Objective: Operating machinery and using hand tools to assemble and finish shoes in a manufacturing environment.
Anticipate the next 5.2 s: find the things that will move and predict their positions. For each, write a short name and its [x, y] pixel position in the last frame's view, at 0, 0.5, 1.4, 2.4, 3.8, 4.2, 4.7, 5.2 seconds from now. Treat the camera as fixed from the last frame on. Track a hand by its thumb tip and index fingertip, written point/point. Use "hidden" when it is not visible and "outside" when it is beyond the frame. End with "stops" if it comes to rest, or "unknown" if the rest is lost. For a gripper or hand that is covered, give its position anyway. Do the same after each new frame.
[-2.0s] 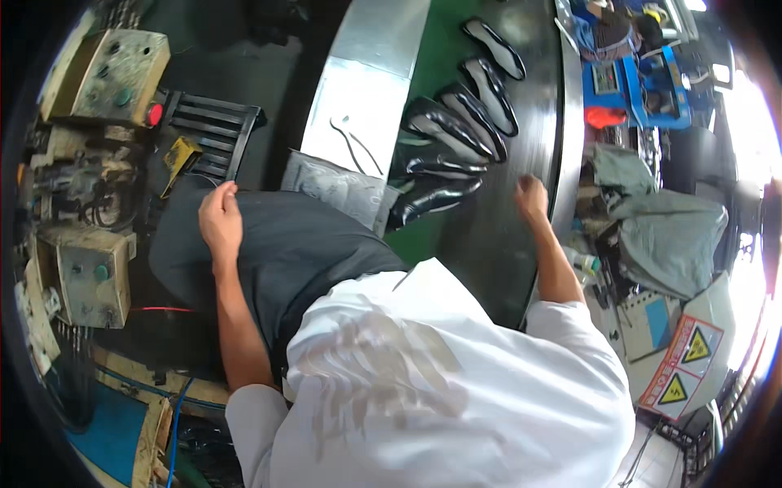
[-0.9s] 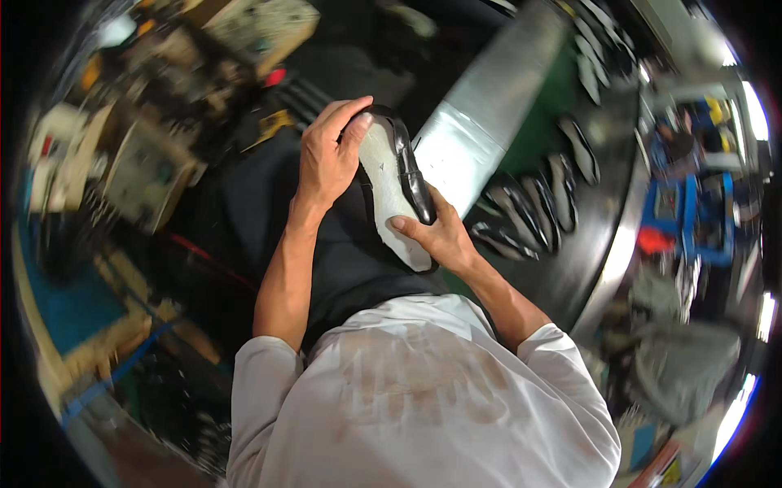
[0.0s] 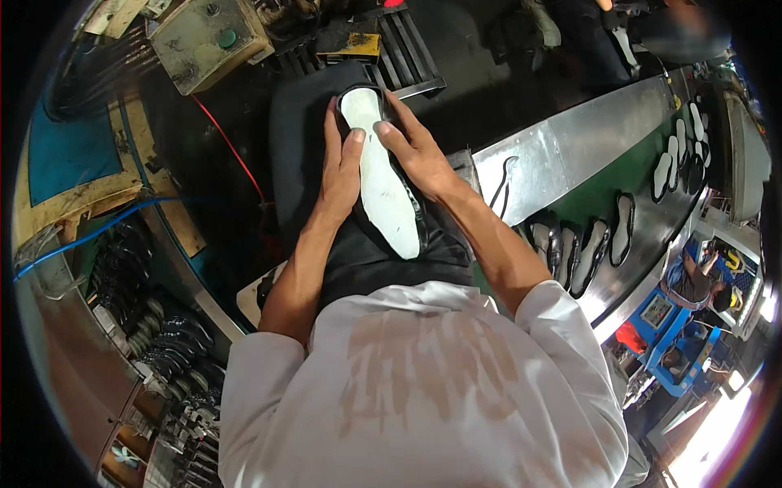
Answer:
black leather shoe with white insole: [381, 171] [371, 147] [390, 128] outside hidden hidden hidden hidden
black leather shoe with white insole: hidden hidden hidden [110, 39] outside [171, 152] [267, 372] [289, 406]
left hand: [353, 131]/[341, 106] [331, 97]/[323, 79] [301, 55]/[307, 56] [134, 112]/[193, 71] [262, 49]/[228, 34] [242, 157]/[199, 136] [264, 373]/[264, 376] [260, 409]/[253, 409]
right hand: [381, 126]/[384, 101] [410, 224]/[369, 198] [424, 206]/[397, 166] outside unknown

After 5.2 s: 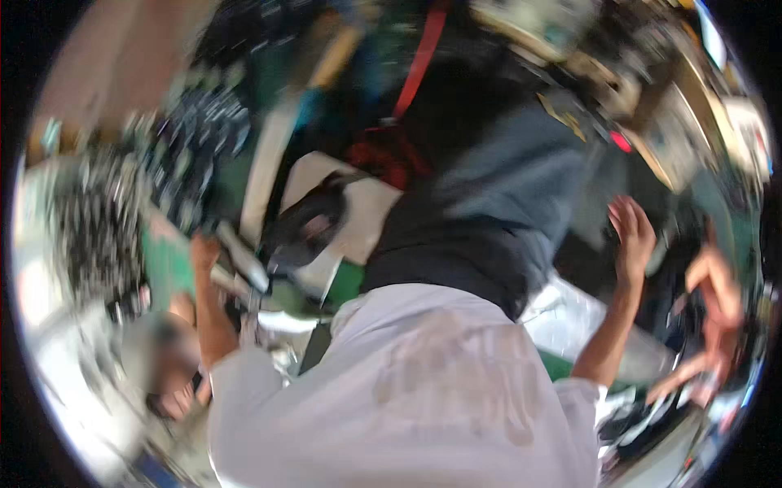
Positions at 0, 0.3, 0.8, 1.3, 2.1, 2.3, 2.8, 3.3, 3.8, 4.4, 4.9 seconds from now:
black leather shoe with white insole: hidden hidden hidden hidden hidden hidden [679, 75] [679, 75] [657, 49] [570, 86] [574, 100]
black leather shoe with white insole: hidden [481, 357] [483, 364] [511, 379] [542, 234] [543, 240] [570, 230] [617, 230] [737, 129] [703, 61] [687, 39]
left hand: [215, 229]/[209, 223] [342, 91]/[346, 75] [579, 245]/[589, 248] [561, 330]/[578, 328] [558, 164]/[569, 164] [563, 193]/[563, 169] [579, 161]/[583, 164] [606, 125]/[597, 125] [673, 36]/[659, 29] [566, 41]/[578, 63] [587, 49]/[589, 92]
right hand: [633, 211]/[627, 200] [621, 353]/[620, 351] [434, 358]/[460, 379] [477, 365]/[482, 367] [589, 222]/[583, 193] [565, 220]/[582, 206] [505, 273]/[529, 242] [532, 277]/[553, 246] [691, 163]/[717, 133] [656, 78]/[683, 58] [663, 35]/[689, 25]

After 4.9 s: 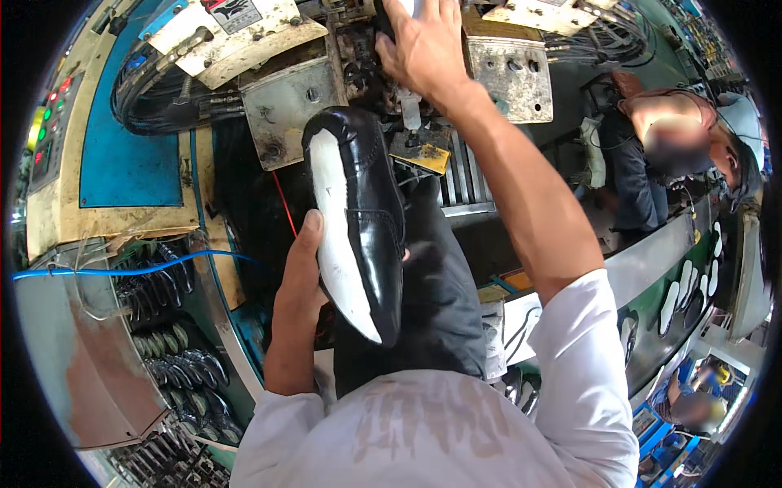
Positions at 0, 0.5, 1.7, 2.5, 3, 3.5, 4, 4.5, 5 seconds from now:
black leather shoe with white insole: [356, 222] [376, 218] [444, 313] [398, 297] [412, 303] [425, 303] [419, 302] [405, 299] [385, 325]
black leather shoe with white insole: [401, 12] hidden [386, 144] stops
metal lasting pliers: [523, 332] [523, 332] [523, 332] [503, 299] [536, 245] [456, 259] [467, 243] [484, 229] [527, 315]
left hand: [307, 205]/[362, 197] [326, 197]/[396, 200] [466, 318]/[440, 267] [404, 307]/[398, 282] [421, 318]/[401, 278] [435, 316]/[405, 273] [423, 320]/[398, 275] [407, 316]/[395, 281] [356, 367]/[398, 325]
right hand: [378, 43]/outside [366, 30]/outside [508, 279]/[506, 248] [503, 303]/[499, 282] [493, 266]/[500, 259] [471, 271]/[477, 258] [462, 261]/[467, 252] [461, 261]/[466, 248] [520, 319]/[533, 310]

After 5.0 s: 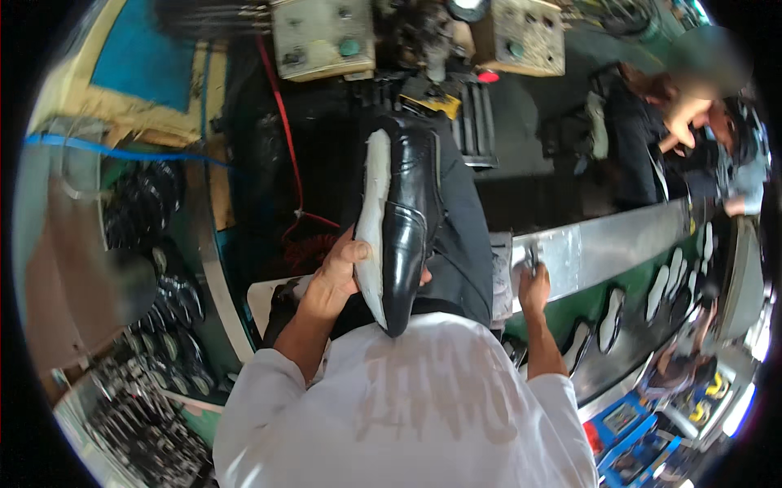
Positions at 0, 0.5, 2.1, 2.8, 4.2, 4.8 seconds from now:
black leather shoe with white insole: [398, 222] [243, 337] hidden hidden hidden hidden
black leather shoe with white insole: [490, 361] [490, 361] [490, 361] [499, 348] [462, 225] [454, 196]
metal lasting pliers: [533, 261] hidden [540, 278] stops
left hand: [367, 251]/[414, 220] [243, 344]/[225, 343] [507, 215]/[525, 213] [518, 275]/[533, 267] [448, 181]/[435, 153] [422, 140]/[427, 134]
right hand: [523, 268]/[536, 261] [490, 176]/[491, 162] [424, 435]/[436, 446] [489, 352]/[498, 357] [463, 203]/[475, 181] [465, 270]/[447, 241]

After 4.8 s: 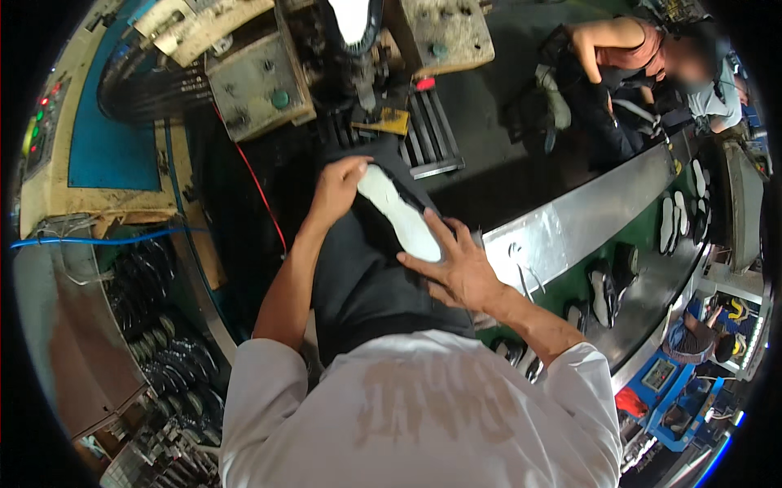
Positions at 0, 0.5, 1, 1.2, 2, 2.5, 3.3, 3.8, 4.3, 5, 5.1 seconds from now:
black leather shoe with white insole: [353, 22] outside [242, 71] [244, 142] [306, 95] [331, 103] [381, 224] [380, 216] [376, 213] [376, 219] [372, 213]
black leather shoe with white insole: [398, 215] [473, 83] outside outside hidden hidden hidden hidden hidden hidden hidden
metal lasting pliers: [523, 268] [523, 268] [523, 268] [523, 268] [523, 268] [523, 268] [522, 262] [406, 173] [394, 176] [389, 158] [380, 121]
left hand: [363, 167]/[368, 160] outside/[343, 4] [219, 125]/[250, 99] [228, 184]/[249, 167] [308, 163]/[286, 125] [346, 184]/[311, 128] [376, 185]/[349, 157] [381, 189]/[355, 156] [379, 188]/[358, 155] [378, 192]/[360, 160] [378, 195]/[357, 158]
right hand: [431, 281]/[402, 259] [473, 205]/[463, 157] [344, 33]/outside [340, 42]/[322, 3] outside [363, 21]/outside [521, 274]/[525, 267] [412, 196]/[427, 205] [397, 200]/[410, 217] [401, 185]/[415, 181] [393, 172]/[407, 170]

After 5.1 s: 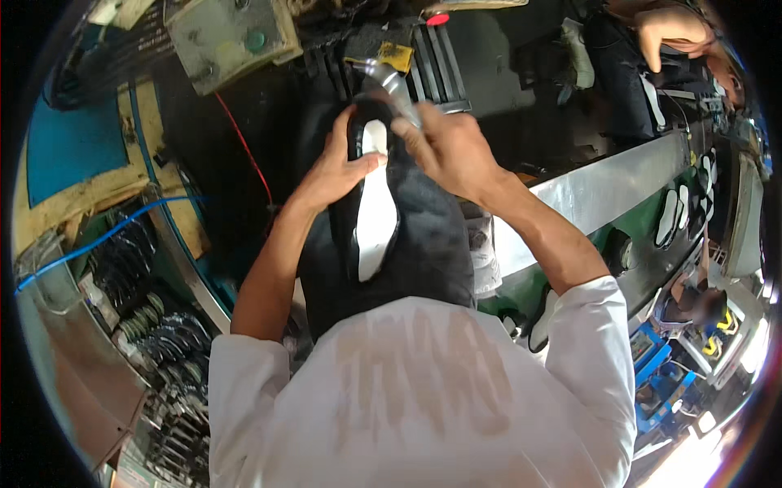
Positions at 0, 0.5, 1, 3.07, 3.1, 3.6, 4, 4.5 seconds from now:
black leather shoe with white insole: hidden hidden hidden hidden hidden [435, 347] [457, 341] [528, 276]
metal lasting pliers: [393, 89] [394, 111] [365, 111] [530, 210] [537, 218] [524, 224] stops
left hand: [379, 161]/[355, 113] [386, 168]/[350, 116] [385, 223]/[342, 183] [187, 309]/[177, 301] [195, 285]/[183, 274] [485, 179]/[517, 165] [437, 225]/[464, 210] [539, 246]/[565, 222]
right hand: [401, 142]/[418, 139] [411, 135]/[425, 131] [406, 121]/[408, 100] [512, 219]/[527, 213] [513, 222]/[528, 216] [456, 390]/[466, 394] [441, 356]/[464, 361] [517, 303]/[520, 295]

